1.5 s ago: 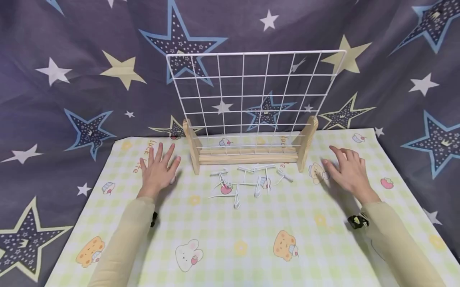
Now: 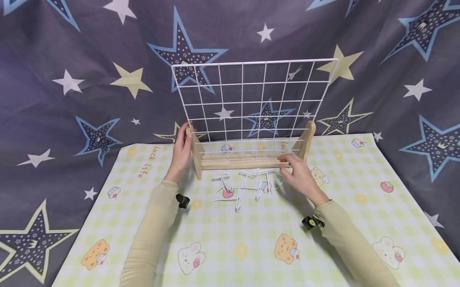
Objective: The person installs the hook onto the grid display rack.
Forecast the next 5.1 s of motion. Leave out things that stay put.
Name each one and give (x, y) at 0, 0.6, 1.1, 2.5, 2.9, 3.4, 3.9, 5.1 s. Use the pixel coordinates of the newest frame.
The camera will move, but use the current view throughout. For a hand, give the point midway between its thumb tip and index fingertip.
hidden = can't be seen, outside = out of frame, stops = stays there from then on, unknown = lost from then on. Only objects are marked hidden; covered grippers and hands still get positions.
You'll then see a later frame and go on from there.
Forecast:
long white wire hook: (267, 175) (267, 175) (267, 175) (269, 161) (271, 154) (276, 140) (283, 131) (304, 108)
right hand: (273, 162) (263, 168) (261, 172) (267, 158) (269, 149) (276, 137) (283, 130) (303, 107)

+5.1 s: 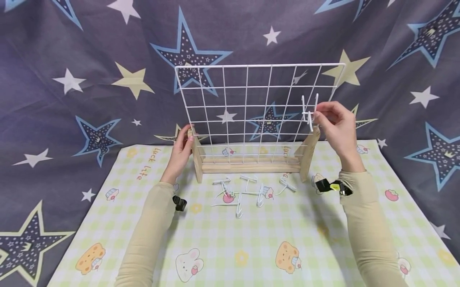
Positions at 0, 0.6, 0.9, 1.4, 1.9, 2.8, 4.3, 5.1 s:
long white wire hook: (309, 112) (322, 99) (326, 97) (322, 101) (319, 103) stops
right hand: (309, 111) (321, 98) (323, 97) (318, 102) (315, 105) (305, 131) (289, 168) (284, 183)

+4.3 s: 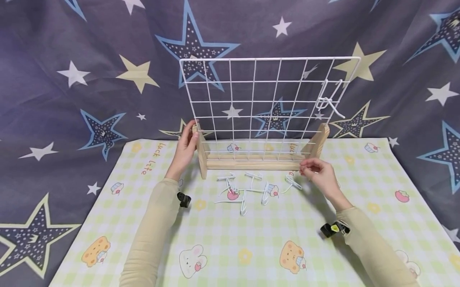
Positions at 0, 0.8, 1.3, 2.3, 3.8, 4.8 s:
short white wire hook: (293, 183) (292, 184) (294, 181) (298, 176) (296, 150) (296, 137)
right hand: (296, 167) (290, 182) (292, 182) (297, 174) (294, 152) (294, 139)

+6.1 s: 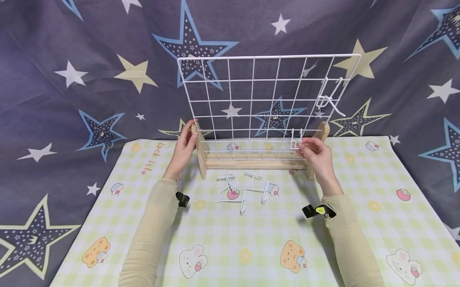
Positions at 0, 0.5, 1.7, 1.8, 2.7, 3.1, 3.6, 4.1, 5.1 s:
right hand: (294, 144) (289, 155) (263, 173) (262, 173) (250, 186) (252, 189) (257, 180) (259, 178) (262, 182)

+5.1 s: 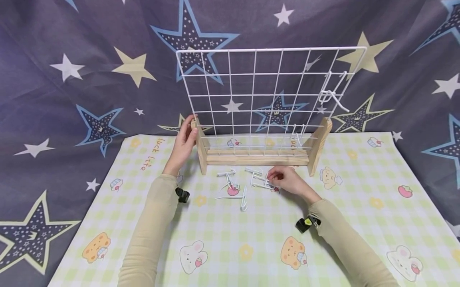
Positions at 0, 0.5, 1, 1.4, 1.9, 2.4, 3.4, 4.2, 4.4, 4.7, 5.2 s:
long white wire hook: (264, 183) (263, 183) (261, 183) (261, 183) (260, 181) (260, 176) (259, 164) (262, 150) (262, 147) (262, 144) (262, 136)
right hand: (263, 179) (262, 180) (261, 181) (259, 181) (259, 180) (259, 175) (259, 161) (261, 148) (261, 146) (261, 143) (260, 136)

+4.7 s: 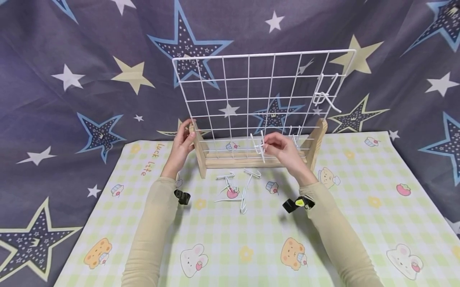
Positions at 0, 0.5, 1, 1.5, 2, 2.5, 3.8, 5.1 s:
right hand: (258, 145) (257, 139) (256, 138) (254, 142) (256, 149) (256, 155) (248, 171) (246, 184)

